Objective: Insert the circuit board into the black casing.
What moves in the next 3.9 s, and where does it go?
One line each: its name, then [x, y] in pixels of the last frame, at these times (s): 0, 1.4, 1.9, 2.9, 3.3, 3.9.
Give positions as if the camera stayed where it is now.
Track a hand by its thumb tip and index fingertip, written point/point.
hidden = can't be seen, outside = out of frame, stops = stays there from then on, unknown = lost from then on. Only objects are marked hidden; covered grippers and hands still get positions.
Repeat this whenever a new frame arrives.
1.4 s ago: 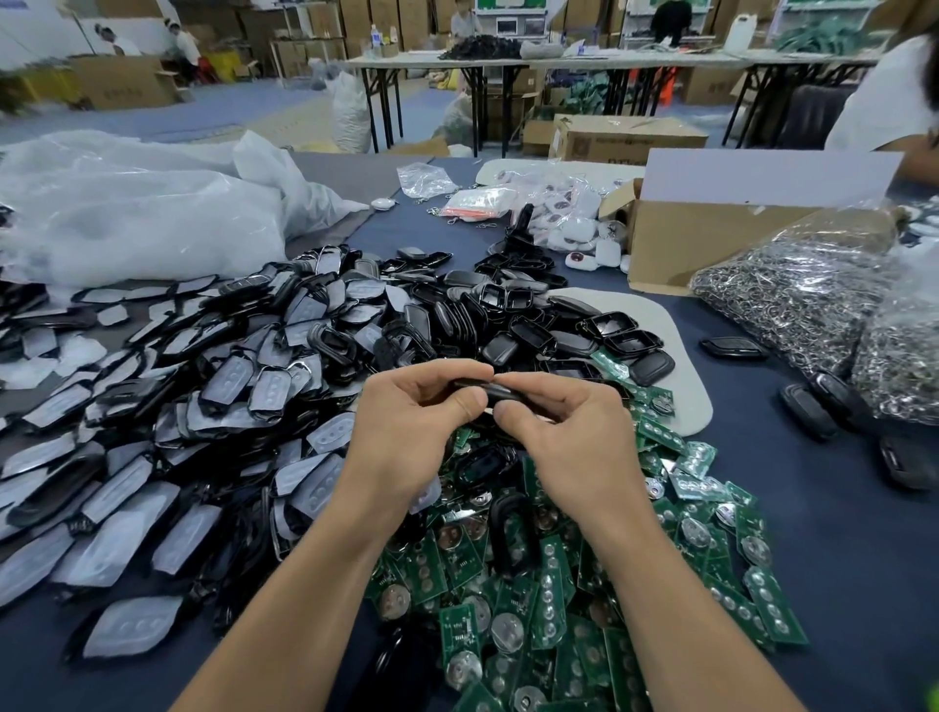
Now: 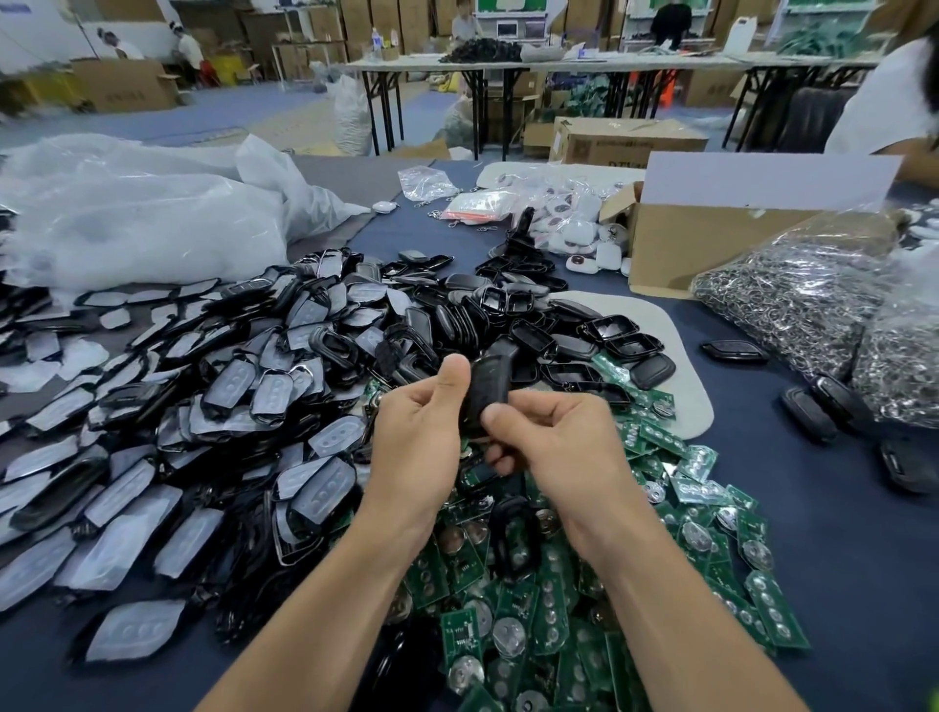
black key fob back casing: [486, 388] [470, 398] [483, 401] [518, 405] [525, 415] [521, 420]
green circuit board: hidden [542, 473] [560, 399] [540, 416] [534, 422] [527, 429]
left hand: [458, 347]/[506, 383] [466, 370]/[484, 375] [472, 402]/[481, 380] [492, 428]/[496, 395] [500, 444]/[529, 414] [518, 442]/[535, 416]
right hand: [484, 414]/[475, 410] [524, 483]/[524, 450] [549, 419]/[553, 439] [551, 402]/[557, 400] [548, 408]/[556, 409] [534, 411]/[552, 424]

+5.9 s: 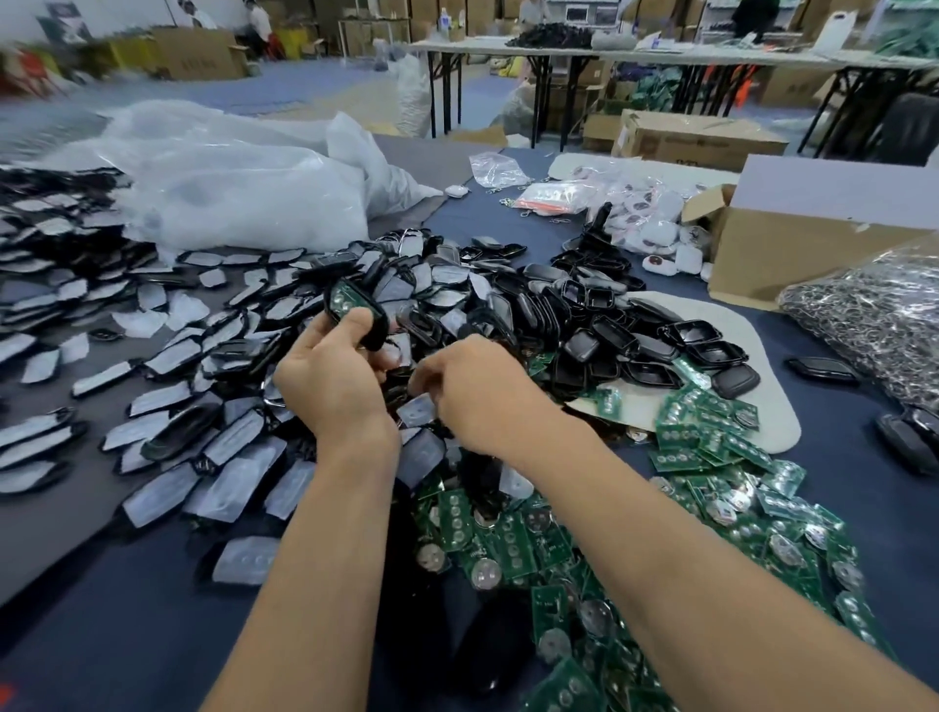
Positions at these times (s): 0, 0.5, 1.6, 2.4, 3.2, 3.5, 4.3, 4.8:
black key fob back casing: [357, 313] [325, 315] [531, 374] [562, 385] [552, 393] [530, 382] [549, 391] [536, 388]
green circuit board: [352, 305] [320, 309] [533, 371] [563, 383] [552, 394] [532, 383] [551, 392] [537, 384]
black key fob front cover: hidden hidden [613, 409] [624, 399] [615, 402] [596, 398] [605, 386] [601, 381]
translucent grey protective film: hidden hidden [616, 401] [627, 394] [613, 402] [595, 398] [610, 398] [619, 398]
left hand: [366, 321]/[365, 318] [339, 325]/[338, 321] [558, 394]/[564, 361] [579, 407]/[594, 378] [591, 386]/[601, 387] [576, 385]/[577, 373] [589, 415]/[589, 430] [574, 404]/[602, 389]
right hand: [445, 387]/[410, 394] [424, 343]/[417, 361] [596, 407]/[618, 407] [607, 399]/[626, 395] [621, 396]/[624, 397] [604, 398]/[618, 408] [593, 418]/[604, 369] [582, 411]/[601, 371]

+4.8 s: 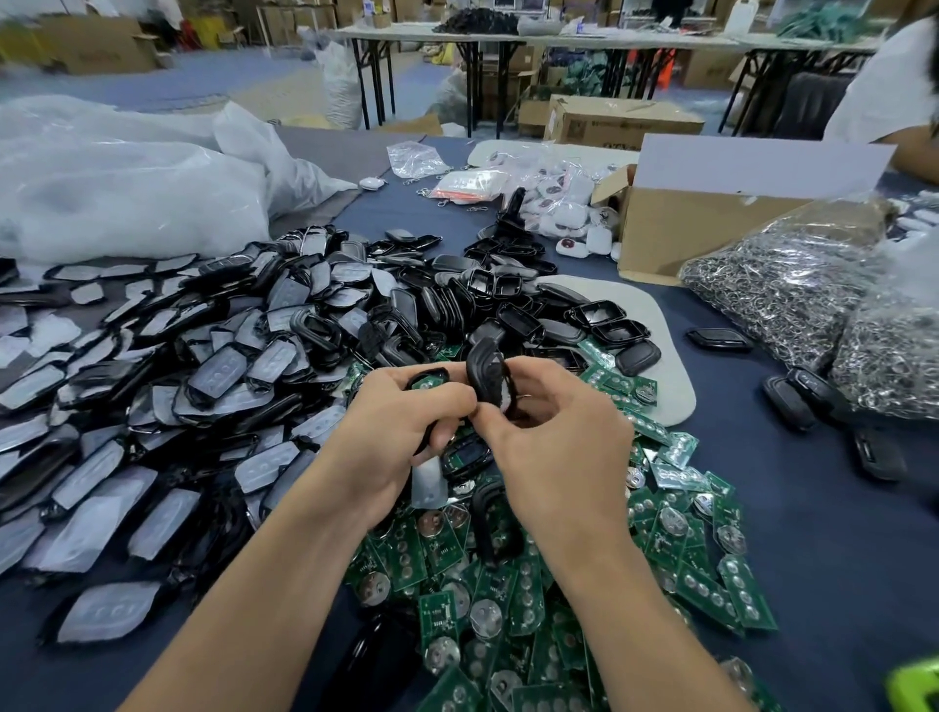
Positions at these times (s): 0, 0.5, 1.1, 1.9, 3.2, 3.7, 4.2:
black key fob back casing: [427, 388] [454, 404] [428, 388] [430, 390] [440, 392] stops
green circuit board: [427, 383] [454, 406] [428, 390] [431, 392] [442, 394] stops
black key fob front cover: [490, 374] [508, 394] [502, 406] [504, 408] [501, 409] [510, 417] [496, 407]
translucent grey protective film: [506, 391] [513, 379] [500, 397] [509, 393] [501, 399] [539, 367] [503, 405]
left hand: [468, 400]/[493, 382] [486, 424]/[515, 367] [478, 391]/[479, 384] [483, 386]/[453, 427] [485, 411]/[457, 429] [475, 413]/[452, 441] [489, 403]/[451, 434]
right hand: [471, 407]/[486, 364] [493, 400]/[479, 391] [512, 421]/[525, 400] [518, 420]/[516, 401] [519, 402]/[515, 392] [533, 369]/[537, 365] [510, 400]/[504, 400]

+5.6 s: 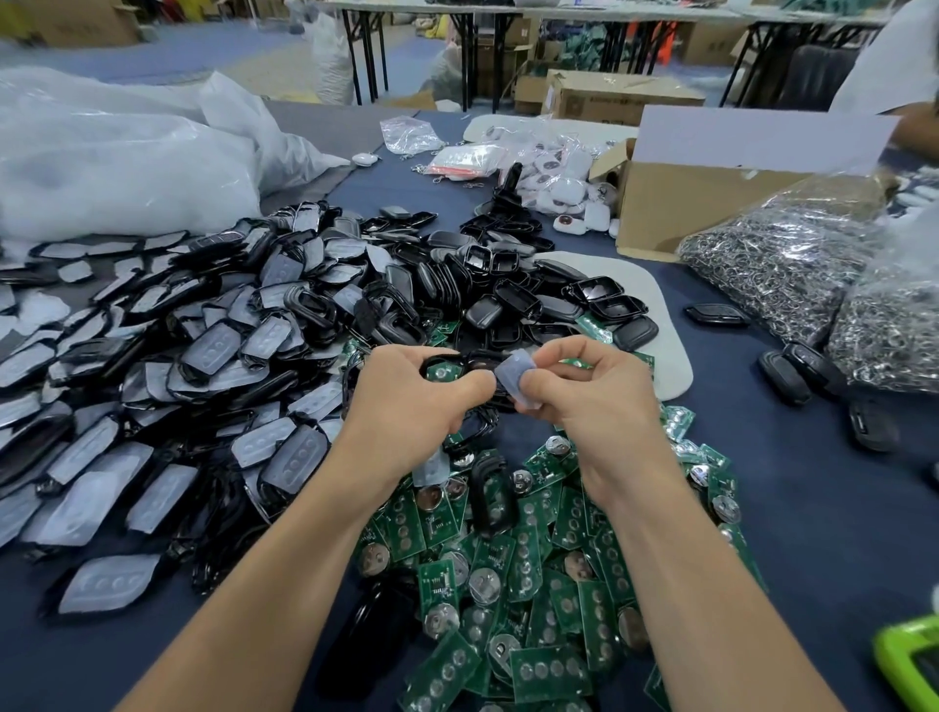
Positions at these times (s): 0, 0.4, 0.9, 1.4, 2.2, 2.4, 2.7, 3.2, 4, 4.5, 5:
black key fob back casing: [442, 368] [439, 367] [421, 352] [427, 355] [423, 354] [419, 353] [430, 356] [434, 359] [428, 356] [436, 361] [449, 374]
green circuit board: [443, 371] [439, 370] [421, 355] [427, 358] [423, 357] [420, 356] [431, 358] [435, 361] [428, 358] [436, 364] [449, 377]
black key fob front cover: [497, 379] [497, 377] [484, 364] [488, 365] [484, 370] [488, 375] [488, 375] [486, 372] [494, 366] [498, 368] [509, 384]
translucent grey protective film: [515, 374] [509, 373] [498, 387] [496, 388] [495, 392] [507, 372] [493, 368] [492, 365] [498, 365] [500, 366] [509, 383]
left hand: [486, 379]/[467, 411] [484, 363]/[467, 397] [472, 333]/[451, 389] [476, 351]/[446, 399] [476, 347]/[464, 378] [461, 352]/[438, 387] [484, 351]/[466, 389] [484, 358]/[472, 391] [472, 356]/[470, 367] [489, 361]/[476, 376] [499, 382]/[483, 392]
right hand: [521, 390]/[530, 368] [510, 384]/[525, 371] [500, 395]/[516, 378] [504, 401]/[513, 378] [501, 400]/[500, 380] [514, 372]/[518, 365] [490, 371]/[497, 367] [497, 367]/[500, 360] [497, 388]/[501, 359] [512, 370]/[517, 342] [515, 368]/[514, 356]

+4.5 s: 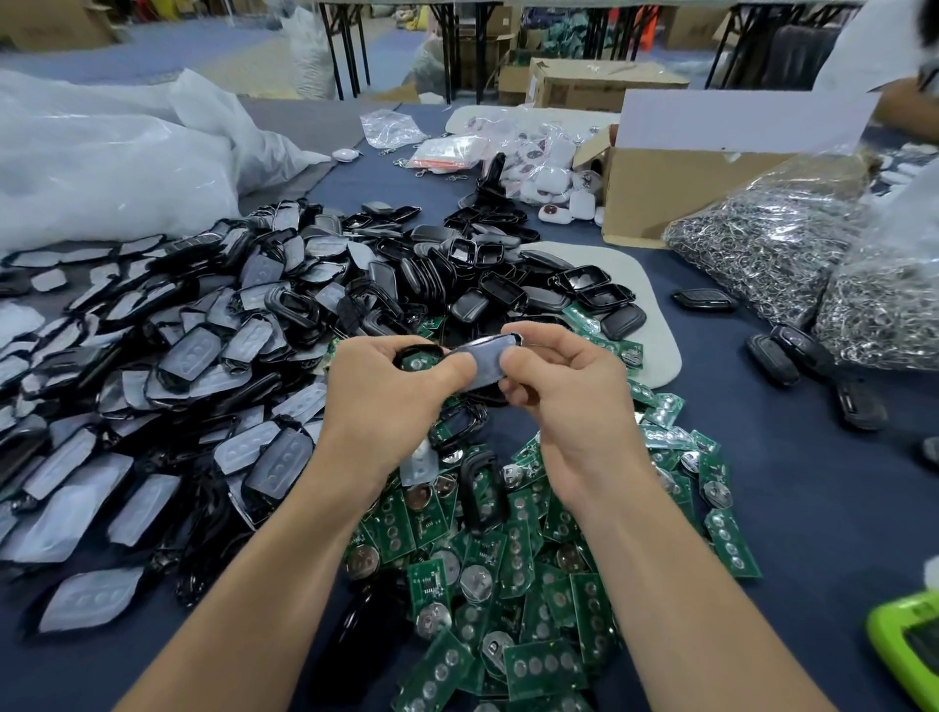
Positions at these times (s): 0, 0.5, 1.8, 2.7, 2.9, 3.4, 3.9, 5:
black key fob back casing: [418, 358] [432, 372] [400, 365] [458, 379] [470, 377] [470, 380] [483, 382] [472, 359]
green circuit board: [418, 361] [432, 375] [397, 365] hidden hidden hidden hidden hidden
black key fob front cover: [483, 363] [494, 379] [506, 340] [471, 373] [480, 371] [476, 377] [488, 379] [473, 353]
translucent grey protective film: [484, 361] [494, 378] [507, 336] hidden hidden hidden hidden hidden
left hand: [472, 357]/[460, 372] [484, 377]/[469, 388] [391, 315]/[448, 330] [441, 344]/[472, 319] [457, 368]/[483, 322] [473, 403]/[472, 344] [479, 390]/[471, 345] [465, 358]/[475, 335]
right hand: [497, 364]/[500, 336] [500, 362]/[497, 350] [509, 337]/[483, 330] [451, 386]/[462, 363] [462, 391]/[472, 363] [456, 418]/[465, 379] [464, 401]/[459, 355] [483, 365]/[483, 333]

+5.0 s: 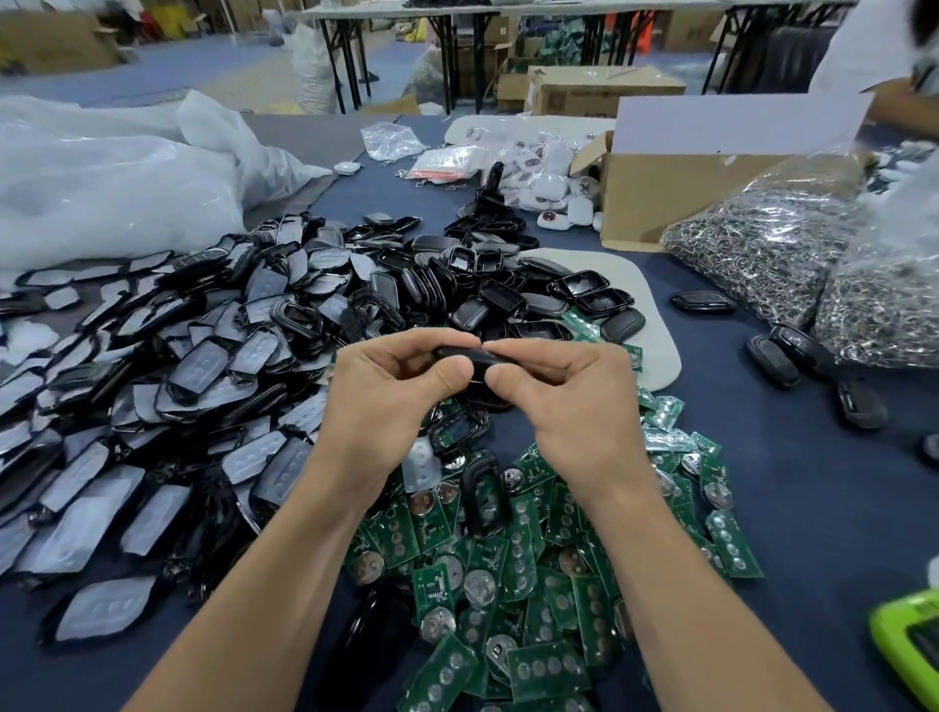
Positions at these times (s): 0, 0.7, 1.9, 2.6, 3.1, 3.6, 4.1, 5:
black key fob back casing: [474, 366] [469, 370] [462, 375] [460, 349] [479, 379] [482, 383] [472, 361] [476, 369]
black key fob front cover: [475, 360] [475, 365] [466, 372] [461, 347] [479, 376] [483, 380] [474, 357] [478, 366]
left hand: [468, 365]/[476, 342] [456, 331]/[487, 337] [438, 342]/[481, 328] [477, 375]/[464, 316] [452, 355]/[466, 348] [460, 353]/[478, 351] [470, 368]/[472, 321] [458, 354]/[472, 334]
right hand: [485, 371]/[484, 341] [472, 386]/[476, 353] [475, 390]/[465, 387] [469, 389]/[466, 356] [491, 397]/[482, 345] [495, 381]/[492, 359] [493, 367]/[482, 344] [494, 365]/[480, 338]

